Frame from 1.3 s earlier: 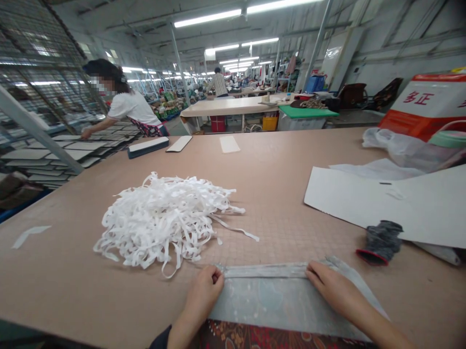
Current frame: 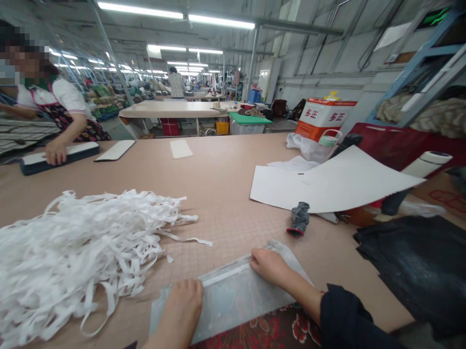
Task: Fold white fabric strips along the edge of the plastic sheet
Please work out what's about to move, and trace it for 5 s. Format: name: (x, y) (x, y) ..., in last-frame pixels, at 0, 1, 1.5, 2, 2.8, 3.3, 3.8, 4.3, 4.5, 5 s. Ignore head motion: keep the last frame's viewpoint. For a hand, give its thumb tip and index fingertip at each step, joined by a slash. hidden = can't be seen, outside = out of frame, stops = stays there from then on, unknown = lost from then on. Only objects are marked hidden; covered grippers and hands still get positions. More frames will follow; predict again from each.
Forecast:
translucent sheet with patterned fabric: (233, 296) (233, 296) (233, 296) (245, 284) (272, 279) (276, 281) (277, 280) (278, 279) (272, 280) (258, 285)
left hand: (192, 294)/(202, 290) (246, 271)/(257, 262) (214, 289)/(228, 276) (215, 277)/(224, 277) (282, 247)/(279, 248) (276, 252)/(280, 247) (276, 253)/(281, 246) (276, 252)/(280, 247) (272, 248)/(275, 249) (254, 265)/(259, 266)
right hand: (254, 261)/(255, 262) (285, 247)/(284, 246) (278, 266)/(268, 260) (291, 251)/(288, 252) (290, 245)/(286, 234) (283, 242)/(282, 244) (282, 241)/(280, 241) (281, 239)/(279, 236) (283, 240)/(278, 238) (284, 260)/(274, 256)

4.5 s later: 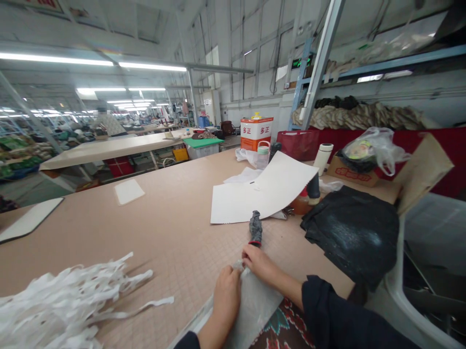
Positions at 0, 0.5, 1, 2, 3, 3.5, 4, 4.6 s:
translucent sheet with patterned fabric: (244, 315) outside outside hidden hidden hidden hidden hidden
left hand: (237, 276)/(241, 276) (222, 307)/(228, 305) outside outside outside outside outside outside
right hand: (247, 261)/(242, 261) (249, 285)/(240, 285) (252, 284)/(242, 288) outside outside outside outside outside

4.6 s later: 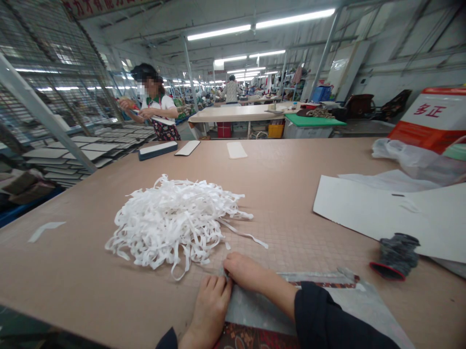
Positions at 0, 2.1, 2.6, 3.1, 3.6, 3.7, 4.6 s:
white fabric strip: (240, 234) (238, 231) (235, 236) (362, 249) (304, 266) (302, 267) (272, 276)
left hand: (226, 289)/(234, 281) (259, 330)/(260, 331) (210, 232)/(209, 212) (215, 232)/(213, 208) (246, 265)/(254, 276) (247, 268)/(251, 277) (231, 272)/(229, 275)
right hand: (231, 271)/(228, 274) (272, 255)/(269, 254) (280, 259)/(282, 265) (365, 240)/(355, 235) (268, 276)/(268, 286) (263, 280)/(263, 290) (325, 280)/(317, 281)

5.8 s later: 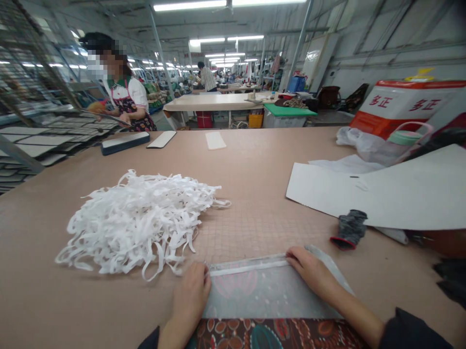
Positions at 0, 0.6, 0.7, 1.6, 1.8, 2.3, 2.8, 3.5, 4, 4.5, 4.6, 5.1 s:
white fabric strip: (248, 269) (250, 265) (251, 264) (269, 258) (268, 257) (259, 261) (268, 260) hidden hidden hidden hidden hidden
translucent sheet with patterned fabric: (258, 292) (258, 292) (258, 292) (258, 292) (258, 292) (258, 292) (288, 278) (319, 281) (320, 284) stops
left hand: (203, 276)/(208, 274) (215, 278)/(229, 270) (226, 275)/(233, 273) (268, 272)/(277, 269) (269, 272)/(277, 268) unknown
right hand: (290, 259)/(289, 263) (293, 256)/(289, 259) (292, 257)/(288, 258) (327, 253)/(320, 248) (329, 251)/(323, 249) (320, 270)/(308, 263) (334, 259)/(328, 259) (327, 251)/(324, 243) (323, 246)/(323, 247) (325, 245)/(320, 245) (323, 245)/(320, 244) (323, 244)/(318, 241)

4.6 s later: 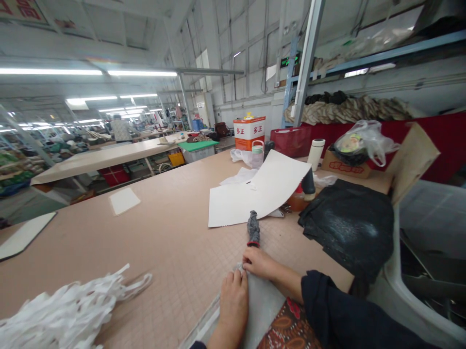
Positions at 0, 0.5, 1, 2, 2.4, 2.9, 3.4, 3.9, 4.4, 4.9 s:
translucent sheet with patterned fabric: (252, 316) (253, 317) (248, 319) outside outside outside outside outside outside outside
left hand: (240, 286)/(245, 273) (241, 285)/(245, 273) (237, 281)/(241, 280) outside outside outside outside outside outside outside
right hand: (245, 265)/(244, 266) (245, 264)/(242, 263) (247, 271)/(240, 274) (255, 289)/(242, 292) outside outside outside outside outside outside

